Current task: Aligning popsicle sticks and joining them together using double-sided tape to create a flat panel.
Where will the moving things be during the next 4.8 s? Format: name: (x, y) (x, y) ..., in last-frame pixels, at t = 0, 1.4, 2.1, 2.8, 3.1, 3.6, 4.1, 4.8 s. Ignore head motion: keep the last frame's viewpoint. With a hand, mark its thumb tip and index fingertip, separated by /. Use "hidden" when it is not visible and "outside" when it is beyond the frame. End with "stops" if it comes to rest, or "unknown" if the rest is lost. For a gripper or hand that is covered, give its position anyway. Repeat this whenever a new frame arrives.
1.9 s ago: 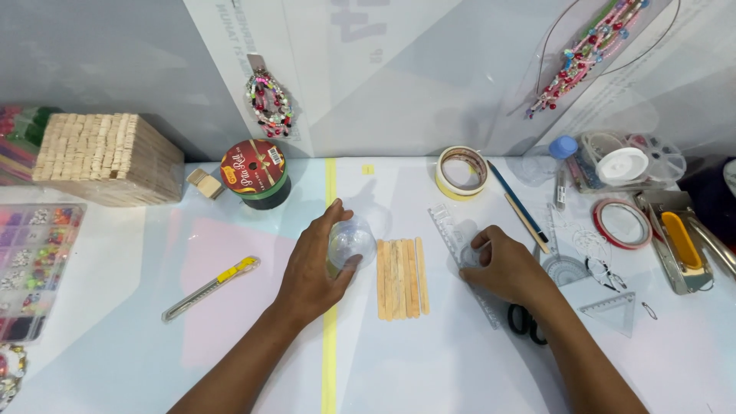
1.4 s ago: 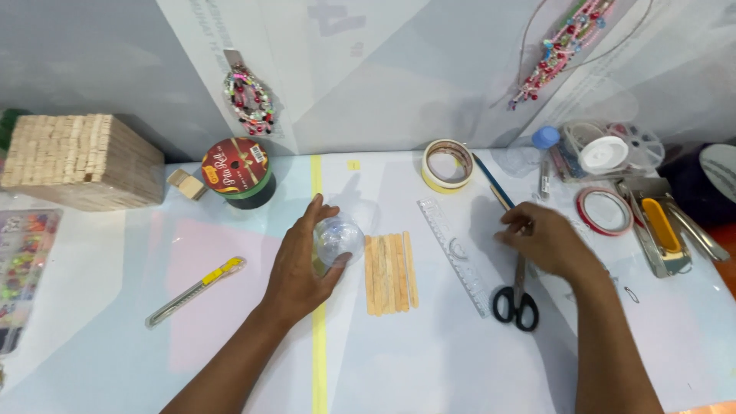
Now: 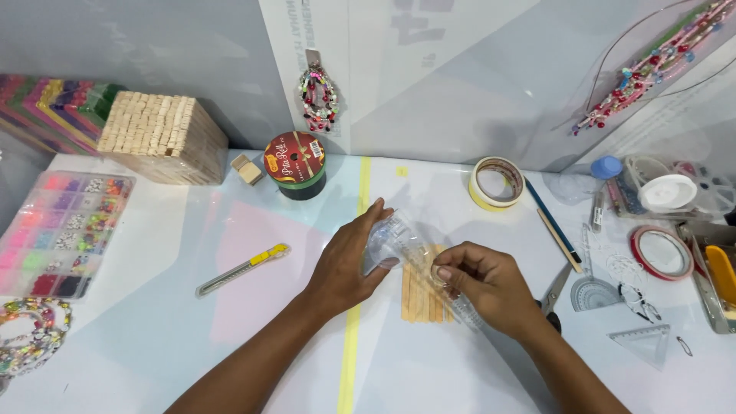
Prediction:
clear plastic cup: (386, 243) (390, 248) (393, 262) stops
clear straight ruler: (435, 274) (438, 264) (447, 221) stops
left hand: (391, 262)/(381, 203) (394, 263)/(381, 204) (398, 278)/(412, 235) stops
right hand: (440, 273)/(434, 264) (440, 262)/(439, 256) (451, 224)/(459, 224) stops

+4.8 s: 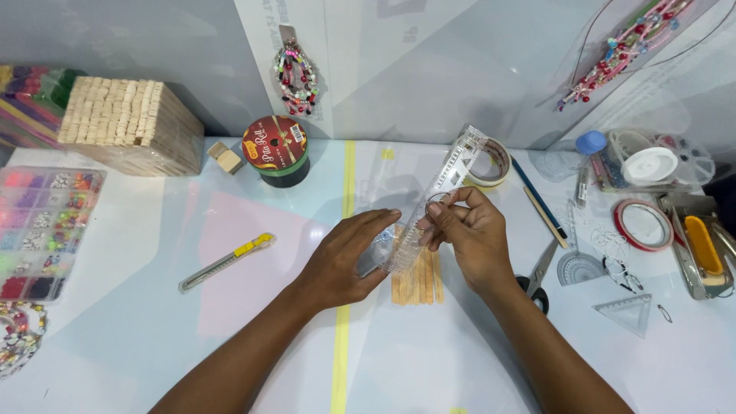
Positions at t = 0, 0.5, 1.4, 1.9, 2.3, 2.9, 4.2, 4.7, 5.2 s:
clear plastic cup: (379, 247) (379, 248) (380, 246) (371, 243) (362, 215) (359, 205) stops
clear straight ruler: (436, 201) (436, 200) (436, 201) (451, 205) (507, 244) (483, 269) (452, 308) (452, 312) (452, 314)
left hand: (385, 263)/(399, 217) (385, 263)/(398, 217) (385, 264)/(399, 216) (382, 265)/(381, 212) (382, 236)/(355, 179) (433, 293)/(420, 255) (385, 277)/(403, 266) (405, 286)/(413, 268) (407, 292)/(433, 273)
right hand: (434, 204)/(443, 202) (434, 204)/(442, 202) (432, 204)/(442, 202) (449, 210)/(462, 210) (514, 239)/(523, 235) (478, 270)/(480, 277) (457, 326)/(447, 294) (456, 332)/(447, 303) (456, 335)/(447, 304)

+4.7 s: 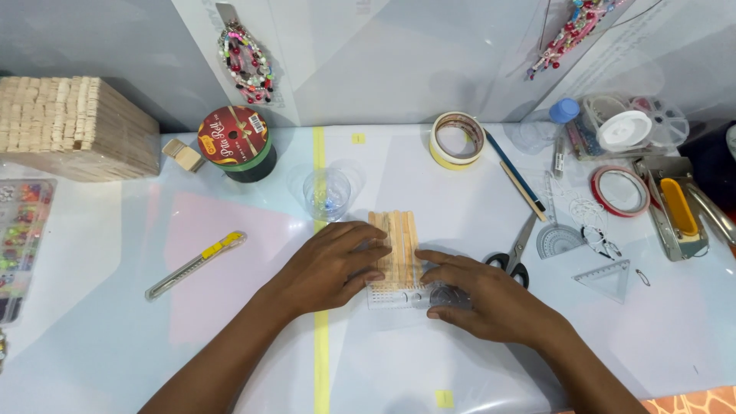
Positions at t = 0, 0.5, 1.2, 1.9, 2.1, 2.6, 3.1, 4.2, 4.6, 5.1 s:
clear straight ruler: (428, 296) (428, 297) (426, 298) (426, 258) (424, 260) (426, 262) (426, 262) (430, 261) (480, 228) (505, 246)
black-handled scissors: (513, 258) (513, 258) (513, 258) (513, 258) (513, 258) (513, 258) (513, 258) (513, 258) (513, 258) (508, 278)
left hand: (378, 274)/(386, 254) (382, 279)/(408, 258) (374, 266)/(377, 250) (373, 277)/(377, 247) (374, 275)/(374, 251) (375, 277)/(374, 255) (368, 281)/(369, 254) (366, 276)/(367, 254) (362, 273)/(366, 249) (360, 268)/(365, 252)
right hand: (433, 316)/(423, 286) (433, 318)/(423, 287) (433, 318)/(423, 290) (436, 277)/(426, 244) (430, 280)/(420, 247) (437, 279)/(426, 247) (438, 281)/(428, 249) (446, 280)/(436, 250) (475, 248)/(477, 211) (499, 244)/(497, 227)

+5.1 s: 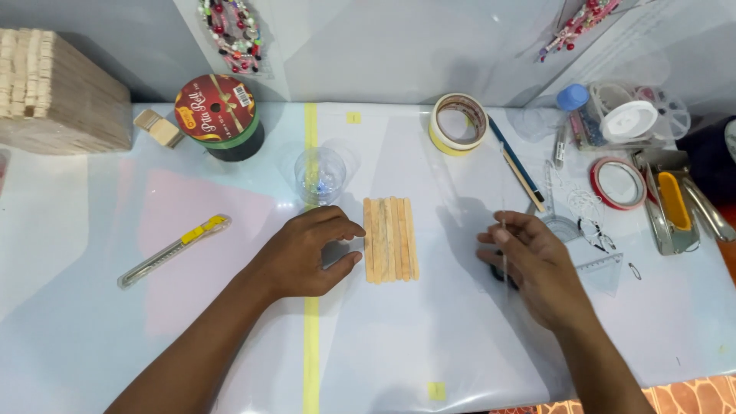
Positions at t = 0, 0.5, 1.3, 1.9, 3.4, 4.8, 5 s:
clear straight ruler: (505, 236) (423, 249) (427, 253) (425, 254) (428, 255) (471, 214) (480, 212)
single popsicle stick: (413, 238) (413, 238) (413, 238) (413, 238) (413, 238) (436, 240) (462, 238)
black-handled scissors: (506, 269) (542, 251) stops
left hand: (354, 256)/(360, 239) (342, 230)/(355, 228) (359, 270)/(361, 241) (360, 272)/(362, 245) (361, 269)/(364, 246) (398, 309)/(405, 256) (394, 306)/(404, 253)
right hand: (499, 234)/(497, 216) (429, 271)/(418, 234) (442, 272)/(437, 243) (439, 272)/(435, 242) (438, 270)/(433, 241) (452, 271)/(434, 253) (468, 265)/(462, 240)

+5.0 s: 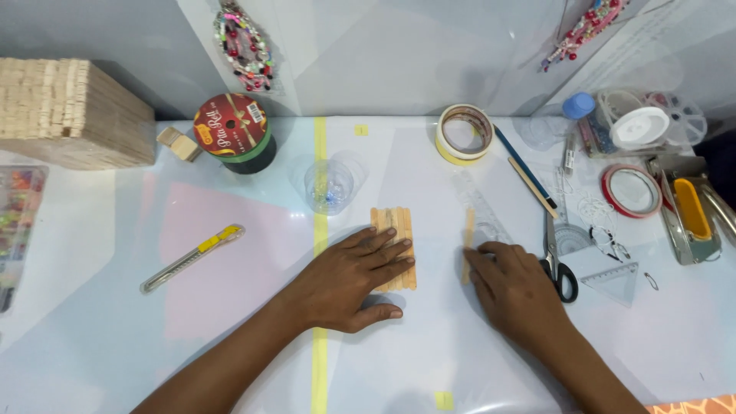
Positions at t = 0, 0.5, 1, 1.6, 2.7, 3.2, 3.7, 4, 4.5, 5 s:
clear straight ruler: (486, 221) (513, 213) (516, 227) stops
single popsicle stick: (468, 246) (476, 239) (480, 227) stops
left hand: (400, 314)/(410, 261) (403, 316)/(414, 260) (388, 285)/(395, 249) (396, 296)/(404, 258) (376, 265)/(384, 248) (382, 273)/(387, 252) (386, 291)/(389, 251) stops
right hand: (475, 273)/(468, 249) (469, 258)/(470, 245) (415, 266)/(404, 238) stops

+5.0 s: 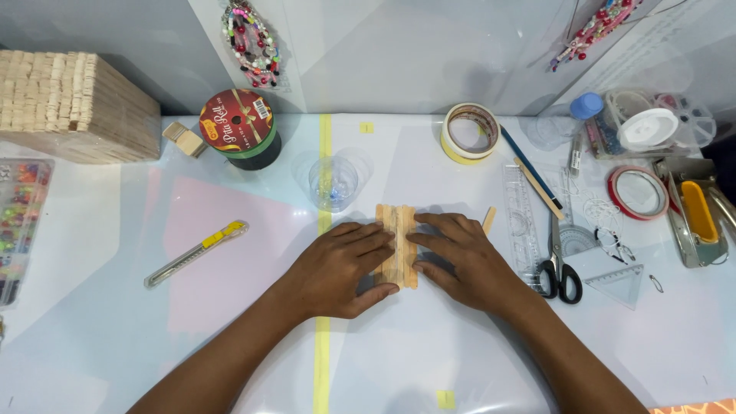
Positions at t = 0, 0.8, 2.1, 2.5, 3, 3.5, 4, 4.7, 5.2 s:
row of popsicle sticks: (397, 246) (395, 248) (381, 268) stops
white tape roll: (471, 130) (471, 130) (539, 191) (537, 199) stops
yellow tape roll: (468, 144) (468, 144) (468, 144) (465, 140) (415, 211) (379, 257) (381, 262) (387, 269) (385, 248)
left hand: (395, 289)/(393, 252) (381, 254)/(383, 238) (324, 199)/(326, 169) (329, 200)/(330, 172) (366, 234)/(378, 207) (360, 236)/(375, 220) (361, 242)/(371, 221) (370, 251)/(383, 224) (370, 259)/(375, 230)
right hand: (417, 264)/(408, 240) (472, 185)/(467, 163) (517, 207)/(524, 198) (475, 175)/(477, 153) (430, 219)/(424, 218) (425, 268)/(407, 254) (422, 274)/(400, 253) (410, 278)/(396, 266) (417, 268)/(404, 253)

